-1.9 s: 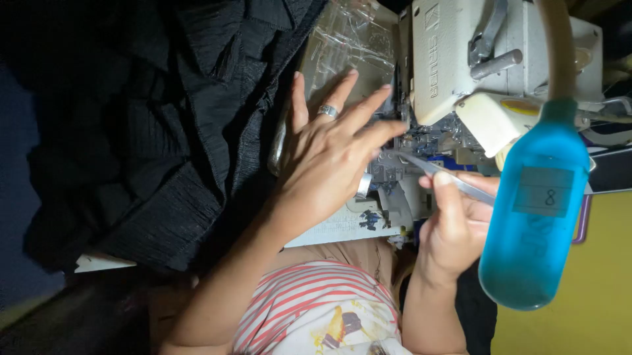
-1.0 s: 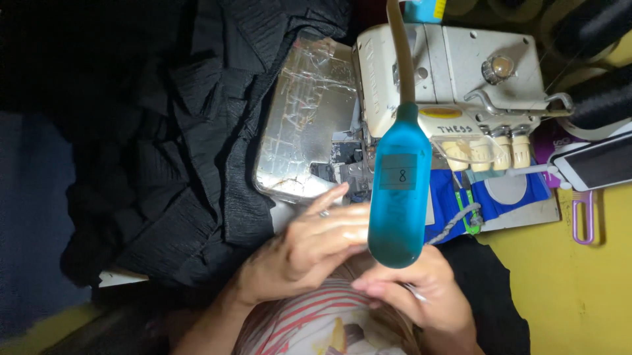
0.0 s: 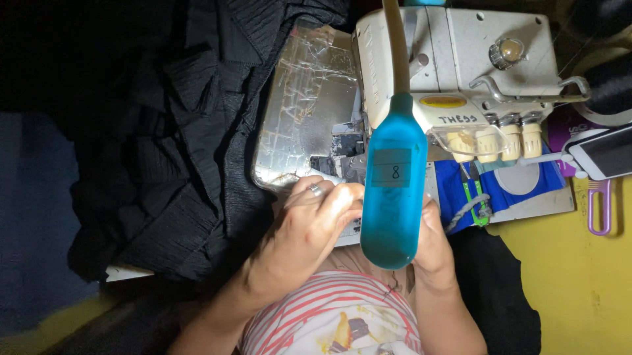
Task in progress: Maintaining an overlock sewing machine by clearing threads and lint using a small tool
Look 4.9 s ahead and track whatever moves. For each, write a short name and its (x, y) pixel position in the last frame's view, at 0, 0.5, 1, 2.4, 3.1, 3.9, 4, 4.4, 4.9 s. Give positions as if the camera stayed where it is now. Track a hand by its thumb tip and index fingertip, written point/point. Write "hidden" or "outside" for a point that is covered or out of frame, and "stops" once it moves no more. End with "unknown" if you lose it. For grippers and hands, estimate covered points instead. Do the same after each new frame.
metal tweezers: (428, 200) (433, 202) (439, 203) (436, 211) (480, 211) (456, 187) (457, 187) (458, 192) (388, 165)
left hand: (359, 211)/(359, 201) (356, 208)/(368, 193) (361, 200)/(357, 207) (365, 208)/(359, 208) (345, 169)/(344, 177) (340, 152)/(339, 160) (338, 152)/(337, 160) (339, 154)/(352, 125) (333, 169)/(341, 154)
right hand: (388, 204)/(384, 215) (369, 216)/(371, 202) (380, 215)/(410, 234) (380, 208)/(391, 221) (470, 209)/(463, 202) (456, 180)/(439, 178) (459, 180)/(440, 180) (427, 178)/(433, 193) (438, 164)/(420, 165)

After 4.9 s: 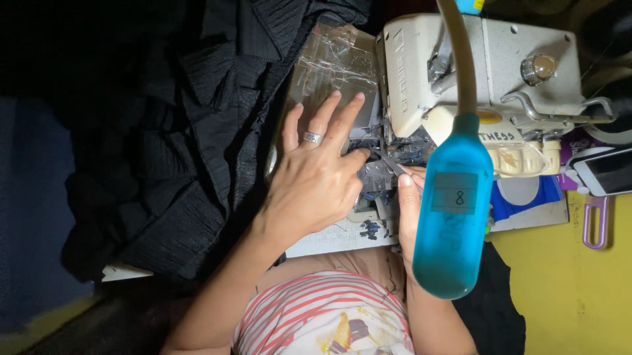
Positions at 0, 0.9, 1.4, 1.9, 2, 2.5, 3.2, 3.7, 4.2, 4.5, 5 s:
metal tweezers: (403, 173) (403, 175) (418, 188) (414, 201) (413, 200) (407, 196) (410, 197) (420, 197) (412, 202) (409, 198) (408, 198)
left hand: (355, 176)/(363, 161) (353, 153)/(348, 152) (357, 145)/(348, 151) (356, 166)/(351, 163) (354, 167)/(348, 164) (353, 167)/(345, 166) (350, 167)/(343, 166) (368, 191)/(361, 189) (347, 162)/(340, 155) (347, 155)/(340, 153) (347, 153)/(340, 154)
right hand: (454, 175)/(435, 174) (415, 181)/(418, 176) (415, 182)/(412, 185) (401, 182)/(407, 192) (399, 178)/(405, 192) (396, 172)/(398, 185) (397, 172)/(399, 184) (439, 199)/(438, 203) (398, 177)/(401, 194) stops

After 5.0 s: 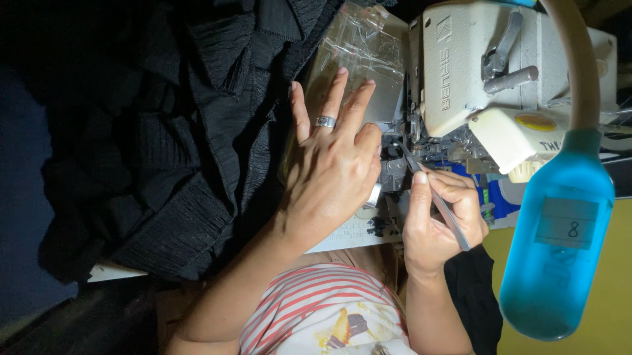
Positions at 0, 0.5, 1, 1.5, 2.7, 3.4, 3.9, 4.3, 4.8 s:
metal tweezers: (436, 197) (437, 199) (440, 196) (445, 194) (458, 199) (445, 301) (470, 250) (487, 214) (484, 211)
left hand: (375, 146)/(366, 147) (376, 138)/(367, 146) (373, 137)/(367, 148) (373, 137)/(366, 147) (389, 167)/(389, 176) (423, 258)/(454, 240) (425, 239)/(441, 237) (422, 222)/(425, 209) (417, 218)/(449, 194)
right hand: (425, 171)/(426, 188) (425, 172)/(426, 187) (425, 173)/(434, 184) (429, 168)/(436, 179) (500, 204)/(486, 207) (400, 286)/(379, 284) (384, 223)/(378, 247) (447, 221)/(426, 208) (416, 219)/(411, 205)

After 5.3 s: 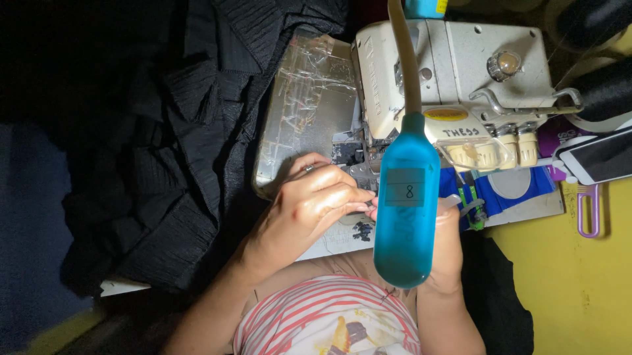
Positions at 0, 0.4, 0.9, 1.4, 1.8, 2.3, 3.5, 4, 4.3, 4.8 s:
metal tweezers: (446, 203) (445, 193) (438, 198) (431, 204) (426, 208) (463, 192) (405, 177) (404, 177) (405, 176) (409, 178)
left hand: (370, 207)/(373, 202) (366, 193)/(368, 195) (358, 203)/(355, 206) (353, 198)/(358, 198) (345, 165)/(347, 171) (338, 158)/(338, 167) (341, 158)/(336, 166) (331, 154)/(348, 149) (329, 155)/(348, 145) (333, 156)/(348, 143)
right hand: (425, 201)/(384, 188) (401, 197)/(385, 184) (383, 197)/(385, 193) (382, 197)/(383, 184) (478, 200)/(409, 187) (458, 190)/(451, 188) (459, 179)/(419, 166) (445, 185)/(422, 166) (421, 178)/(404, 164) (414, 181)/(421, 160)

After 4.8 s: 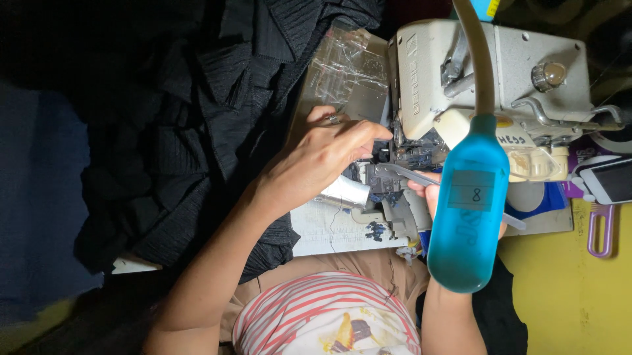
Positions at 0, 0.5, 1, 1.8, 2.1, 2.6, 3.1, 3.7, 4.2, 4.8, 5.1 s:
left hand: (365, 152)/(384, 141) (362, 150)/(382, 141) (354, 153)/(395, 126) (355, 150)/(393, 128) (355, 150)/(393, 128) (351, 151)/(391, 127) (344, 153)/(390, 128) stops
right hand: (435, 185)/(445, 165) (426, 188)/(430, 177) (421, 180)/(431, 178) (409, 175)/(418, 180) (408, 175)/(419, 178) (408, 174)/(418, 178) (411, 170)/(421, 174) stops

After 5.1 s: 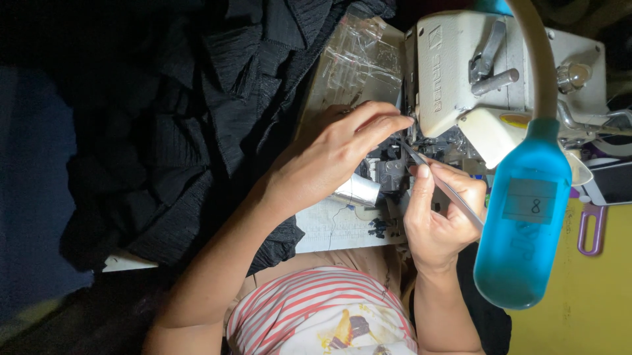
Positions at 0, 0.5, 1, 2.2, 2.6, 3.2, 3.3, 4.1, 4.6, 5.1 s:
metal tweezers: (446, 190) (441, 188) (442, 185) (446, 200) outside (453, 245) (458, 236) (416, 263) (418, 262) (401, 264)
left hand: (358, 150)/(410, 125) (353, 153)/(409, 125) (355, 152)/(408, 125) (359, 145)/(407, 126) (332, 174)/(369, 170) (442, 265)/(435, 246) (445, 262)/(435, 241) (410, 262)/(408, 259) (422, 272)/(416, 268) (402, 284)/(398, 285)
right hand: (427, 166)/(434, 173) (422, 163)/(429, 171) (422, 160)/(429, 168) (430, 189)/(437, 190) (392, 350)/(380, 345) (448, 242)/(457, 238) (457, 238)/(463, 235) (406, 259)/(413, 258) (427, 277)/(422, 278) (514, 209)/(515, 209)

